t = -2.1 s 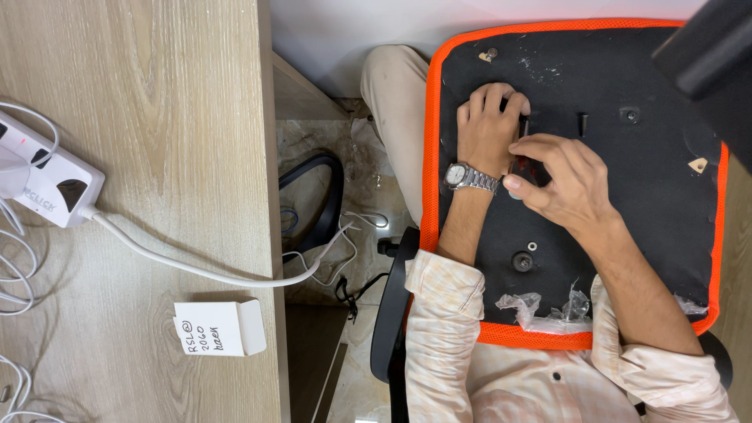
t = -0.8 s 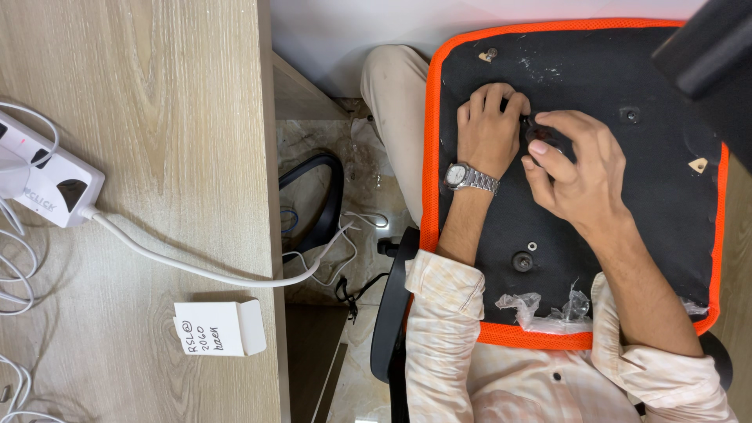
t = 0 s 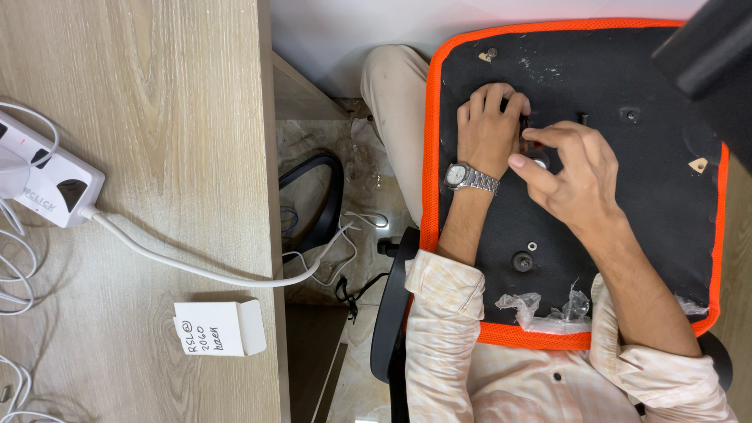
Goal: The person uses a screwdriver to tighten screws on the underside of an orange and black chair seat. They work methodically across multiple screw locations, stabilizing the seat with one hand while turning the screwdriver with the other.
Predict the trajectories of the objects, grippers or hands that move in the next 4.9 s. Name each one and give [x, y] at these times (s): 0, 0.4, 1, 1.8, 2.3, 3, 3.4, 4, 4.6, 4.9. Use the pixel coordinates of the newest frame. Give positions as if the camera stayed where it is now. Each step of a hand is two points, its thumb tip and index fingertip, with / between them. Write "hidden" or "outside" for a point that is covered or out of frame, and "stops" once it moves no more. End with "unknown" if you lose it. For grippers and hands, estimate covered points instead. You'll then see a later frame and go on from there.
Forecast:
red and black screwdriver: [532, 150] [530, 149] [516, 164] [587, 145] [608, 136] [610, 137] [614, 135] [647, 106] [639, 107] [648, 108]
left hand: [514, 116]/[523, 109] [517, 116]/[523, 109] [513, 112]/[522, 108] [514, 112]/[524, 108] [516, 112]/[525, 106] [533, 112]/[542, 84] [542, 113]/[540, 86] [549, 118]/[548, 84] [574, 139]/[569, 94] [590, 142]/[585, 110]
right hand: [525, 148]/[505, 153] [519, 148]/[507, 153] [507, 163]/[492, 166] [568, 145]/[606, 156] [600, 137]/[663, 139] [604, 139]/[671, 134] [607, 138]/[681, 136] [671, 111]/[741, 107] [661, 106]/[720, 102] [673, 108]/[720, 101]

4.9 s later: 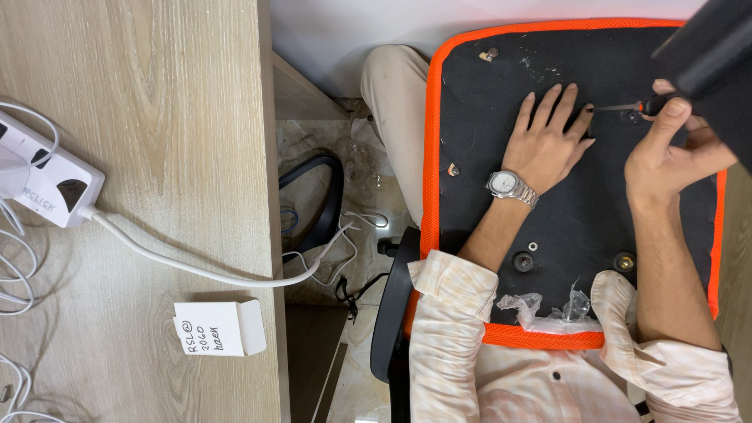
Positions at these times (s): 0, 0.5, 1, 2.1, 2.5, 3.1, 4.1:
black screw: [591, 129] [602, 140] [582, 113] [581, 114] [580, 114] hidden hidden
left hand: [591, 142]/[586, 109] [599, 144]/[601, 128] [579, 120]/[578, 106] [572, 118]/[587, 98] [566, 120]/[585, 99] [557, 126]/[587, 99] [574, 120]/[589, 103]
right hand: [675, 107]/[722, 100] [682, 101]/[700, 94] [688, 123]/[745, 119] [690, 120]/[739, 116] [689, 122]/[736, 116] [684, 118]/[741, 114] [671, 123]/[751, 114]

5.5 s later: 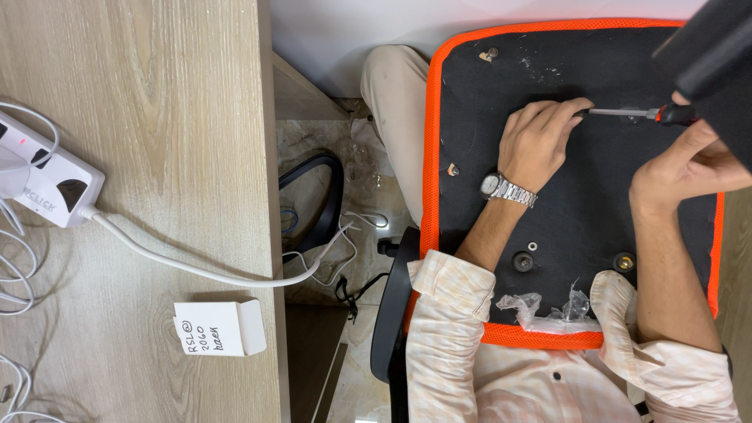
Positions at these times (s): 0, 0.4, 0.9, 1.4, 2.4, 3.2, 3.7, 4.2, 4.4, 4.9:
red and black screwdriver: [660, 114] [662, 113] [659, 113] [656, 114] [653, 121] [658, 117] [665, 111] [642, 109] [639, 108] [676, 118]
black screw: [582, 113] [583, 113] hidden hidden [575, 115] [576, 112] [578, 110] [568, 108] [568, 109] [617, 120]
left hand: [578, 117]/[587, 101] [576, 118]/[589, 101] [560, 125]/[590, 99] [559, 126]/[589, 100] [569, 117]/[579, 100] [571, 114]/[581, 99] [569, 114]/[582, 96] [561, 110]/[574, 94] [564, 112]/[577, 96] [609, 124]/[625, 106]
right hand: [704, 124]/[715, 132] [704, 120]/[714, 119] [696, 115]/[728, 118] [695, 112]/[722, 114] [694, 127]/[745, 122] [701, 128]/[720, 131] [710, 116]/[678, 143] [673, 124]/[749, 115] [662, 116]/[733, 111] [696, 125]/[696, 111]

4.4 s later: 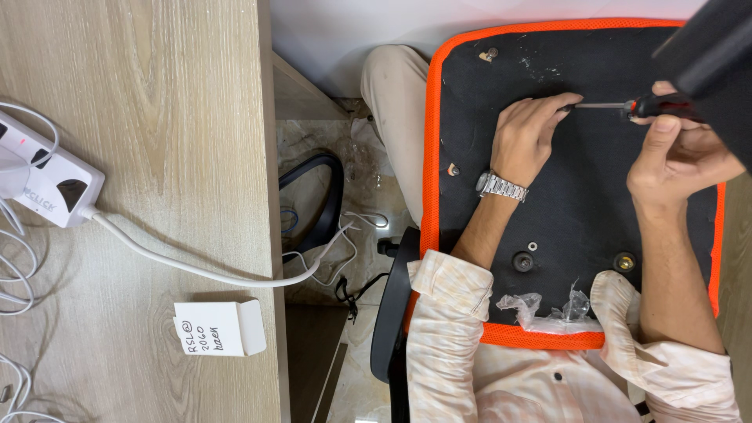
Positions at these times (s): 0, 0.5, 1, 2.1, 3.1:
red and black screwdriver: [638, 107] [675, 117] [704, 123] [666, 111] [657, 110]
black screw: [568, 108] [616, 119] [658, 132] [595, 124] [591, 124]
left hand: [563, 111]/[576, 95] [608, 123]/[625, 105] [653, 133]/[668, 118] [592, 126]/[607, 110] [590, 125]/[591, 115]
right hand: [662, 115]/[732, 110] [696, 124]/[695, 110] [725, 132]/[712, 119] [704, 126]/[692, 114] [699, 122]/[685, 122]

